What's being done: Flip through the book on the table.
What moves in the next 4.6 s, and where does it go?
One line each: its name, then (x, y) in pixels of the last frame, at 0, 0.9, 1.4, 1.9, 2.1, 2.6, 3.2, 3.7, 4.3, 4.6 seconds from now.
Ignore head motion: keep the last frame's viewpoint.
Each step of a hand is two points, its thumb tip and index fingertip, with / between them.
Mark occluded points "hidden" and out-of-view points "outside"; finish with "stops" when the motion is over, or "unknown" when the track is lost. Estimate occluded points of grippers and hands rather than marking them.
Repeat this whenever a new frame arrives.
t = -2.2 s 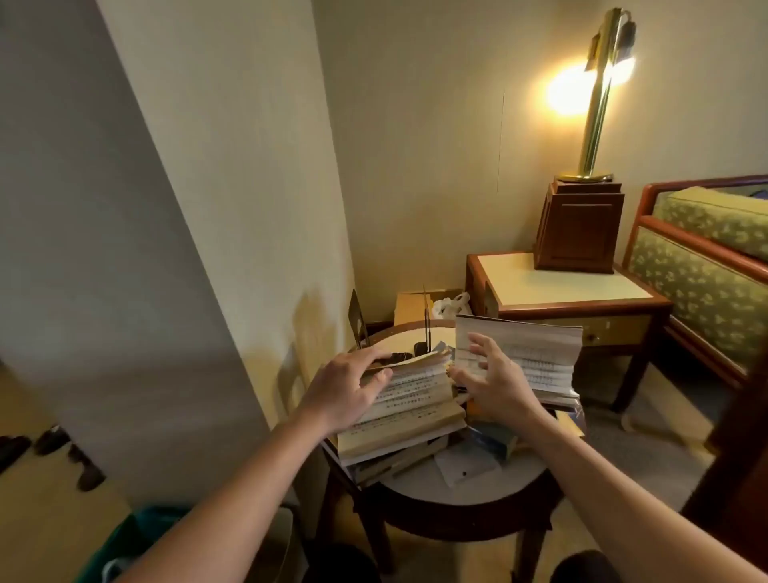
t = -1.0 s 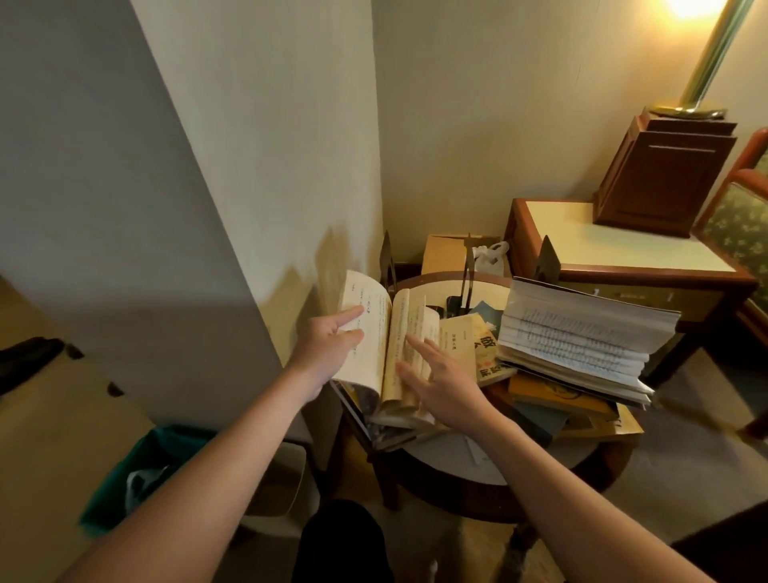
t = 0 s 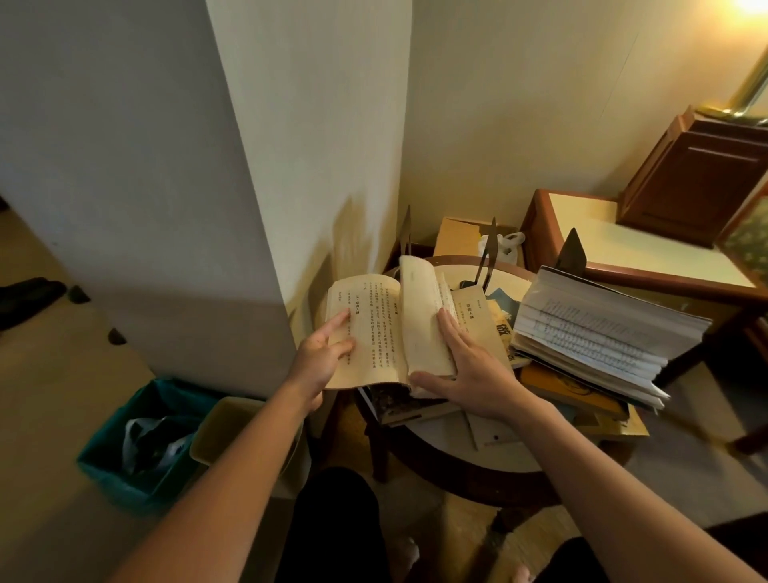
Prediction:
blue-covered paperback book: (403, 334) (413, 333) (416, 342) (417, 344) (414, 343) (417, 344) (417, 342) (418, 342) (423, 334) (424, 335)
left hand: (354, 337)/(350, 307) (345, 316)/(357, 314) (378, 356)/(382, 324) (385, 333)/(378, 309) (391, 372)/(381, 345) (381, 322)/(377, 298) (378, 334)/(378, 312) (377, 351)/(350, 331) (381, 345)/(365, 306) (383, 346)/(365, 304)
right hand: (410, 377)/(442, 304) (406, 345)/(405, 315) (399, 347)/(396, 315) (406, 342)/(400, 314) (406, 343)/(400, 314) (406, 340)/(401, 311) (406, 340)/(403, 310) (406, 340)/(403, 309) (418, 342)/(437, 297) (437, 325)/(458, 287)

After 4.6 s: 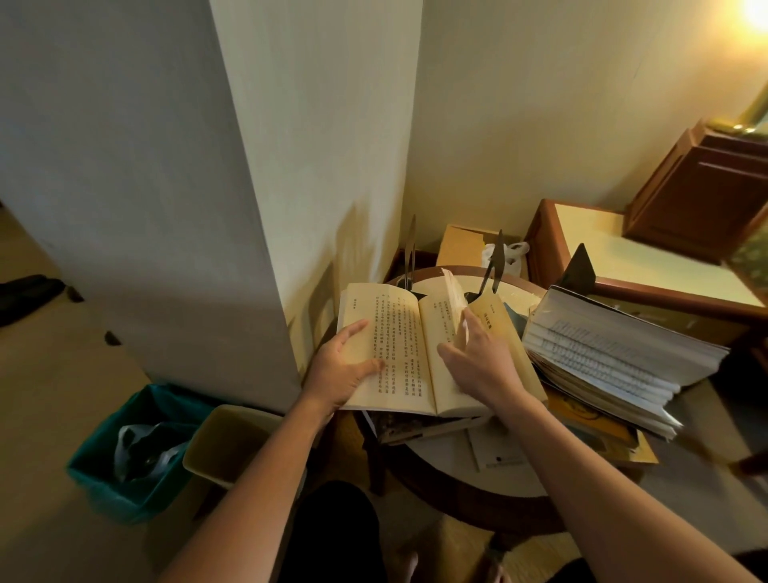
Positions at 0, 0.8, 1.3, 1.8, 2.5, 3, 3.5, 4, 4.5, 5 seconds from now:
left hand: (384, 363)/(367, 318) (394, 322)/(361, 297) (387, 366)/(347, 319) (390, 359)/(388, 329) (393, 385)/(389, 356) (394, 336)/(385, 310) (393, 364)/(383, 337) (386, 379)/(376, 348) (394, 359)/(372, 330) (391, 355)/(367, 310)
right hand: (441, 343)/(463, 304) (407, 340)/(407, 307) (406, 369)/(422, 310) (409, 363)/(410, 324) (408, 362)/(410, 325) (408, 361)/(410, 325) (408, 361)/(410, 325) (408, 361)/(411, 325) (408, 360)/(412, 323) (464, 353)/(480, 296)

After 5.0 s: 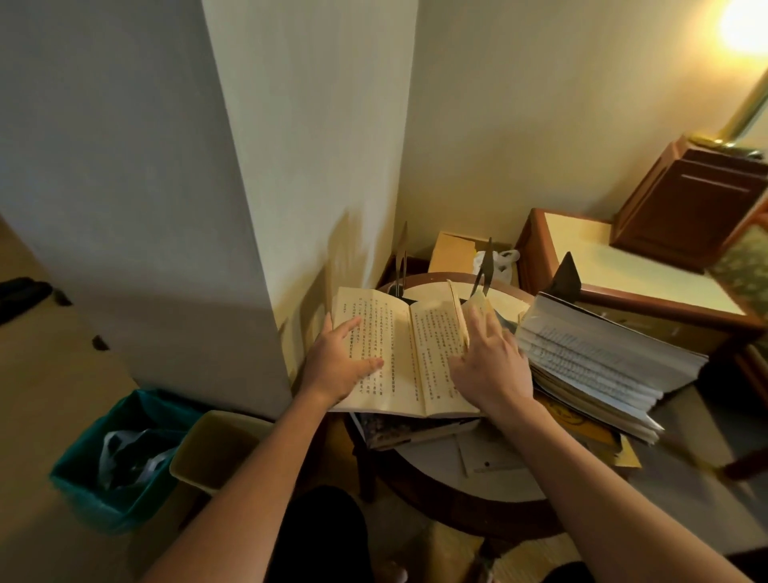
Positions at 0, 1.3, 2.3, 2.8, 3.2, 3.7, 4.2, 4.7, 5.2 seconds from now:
blue-covered paperback book: (418, 357) (421, 355) (422, 362) (422, 359) (423, 360) (423, 359) (423, 360) (422, 357) (406, 370)
left hand: (380, 361)/(357, 316) (374, 334)/(341, 315) (377, 343)/(376, 307) (381, 387)/(375, 348) (381, 351)/(377, 320) (382, 375)/(375, 345) (377, 371)/(369, 342) (373, 366)/(343, 334) (355, 375)/(350, 337)
right hand: (452, 358)/(469, 302) (388, 357)/(392, 329) (397, 367)/(394, 335) (397, 367)/(395, 334) (397, 365)/(394, 333) (397, 366)/(396, 333) (395, 367)/(395, 333) (394, 371)/(396, 333) (408, 387)/(410, 351)

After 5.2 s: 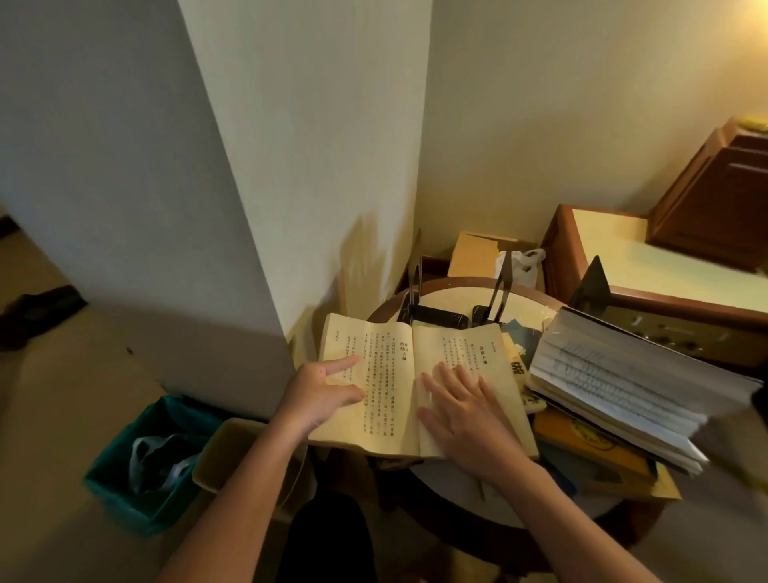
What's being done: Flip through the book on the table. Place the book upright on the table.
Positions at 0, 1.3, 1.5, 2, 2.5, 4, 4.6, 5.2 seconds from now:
blue-covered paperback book: (418, 388) (443, 397) (464, 407) (472, 394) (472, 387) (423, 361) (441, 247) (439, 280)
left hand: (364, 393)/(360, 353) (429, 348)/(405, 300) (464, 380)/(484, 386) (469, 357)/(438, 321) (470, 338)/(448, 284) (433, 288)/(449, 284) (434, 207)/(445, 201) (437, 255)/(450, 235)
right hand: (418, 407)/(422, 367) (484, 358)/(500, 308) (484, 355)/(512, 314) (506, 372)/(516, 321) (523, 321)/(518, 288) (465, 306)/(473, 267) (444, 345)/(459, 320) (436, 350)/(449, 332)

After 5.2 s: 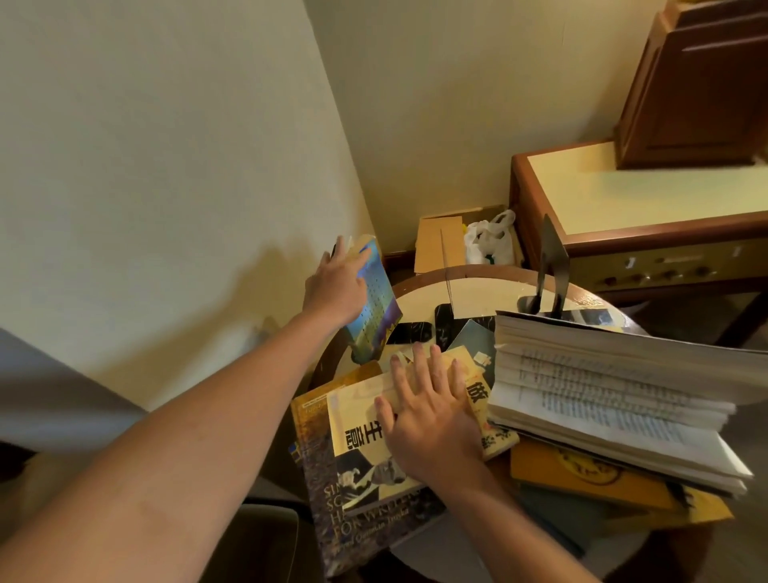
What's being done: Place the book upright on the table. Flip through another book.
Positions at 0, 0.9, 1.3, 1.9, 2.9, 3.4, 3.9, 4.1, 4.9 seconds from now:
thick book with white pages: (618, 394) (618, 394) (618, 394) (618, 394) (618, 394) (629, 402) (649, 406) (661, 405) (526, 376)
left hand: (356, 274)/(367, 244) (351, 288)/(343, 248) (354, 301)/(349, 247) (381, 315)/(355, 258) (503, 457)/(496, 406) (580, 357)/(605, 358) (631, 359)/(675, 354) (661, 372)/(702, 354) (473, 353)/(471, 307)
right hand: (376, 395)/(396, 362) (377, 394)/(396, 348) (378, 394)/(397, 347) (378, 395)/(395, 350) (587, 538)/(618, 452) (652, 490)/(694, 434) (663, 454)/(690, 416) (681, 450)/(705, 412) (607, 418)/(608, 350)

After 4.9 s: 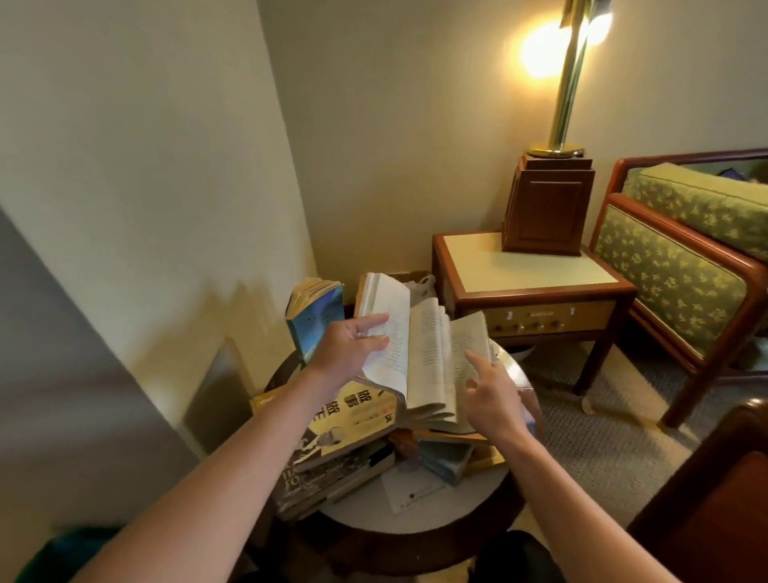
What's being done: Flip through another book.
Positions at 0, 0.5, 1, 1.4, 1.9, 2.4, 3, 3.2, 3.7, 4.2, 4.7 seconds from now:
thick book with white pages: (420, 357) (370, 385) (372, 393) (370, 399) (364, 395) (367, 395) (374, 403) stops
left hand: (388, 337)/(389, 313) (336, 394)/(330, 369) (341, 397)/(327, 383) (340, 412)/(298, 387) (344, 406)/(298, 376) (303, 401)/(300, 390) (332, 407)/(332, 379) (336, 397)/(338, 368) (341, 426)/(337, 394) (333, 392)/(335, 362) (336, 442)/(332, 399)
right hand: (466, 384)/(468, 347) (403, 375)/(417, 345) (379, 434)/(378, 383) (381, 451)/(372, 373) (345, 412)/(376, 351) (331, 428)/(338, 379) (357, 433)/(350, 397) (358, 432)/(351, 400) stops

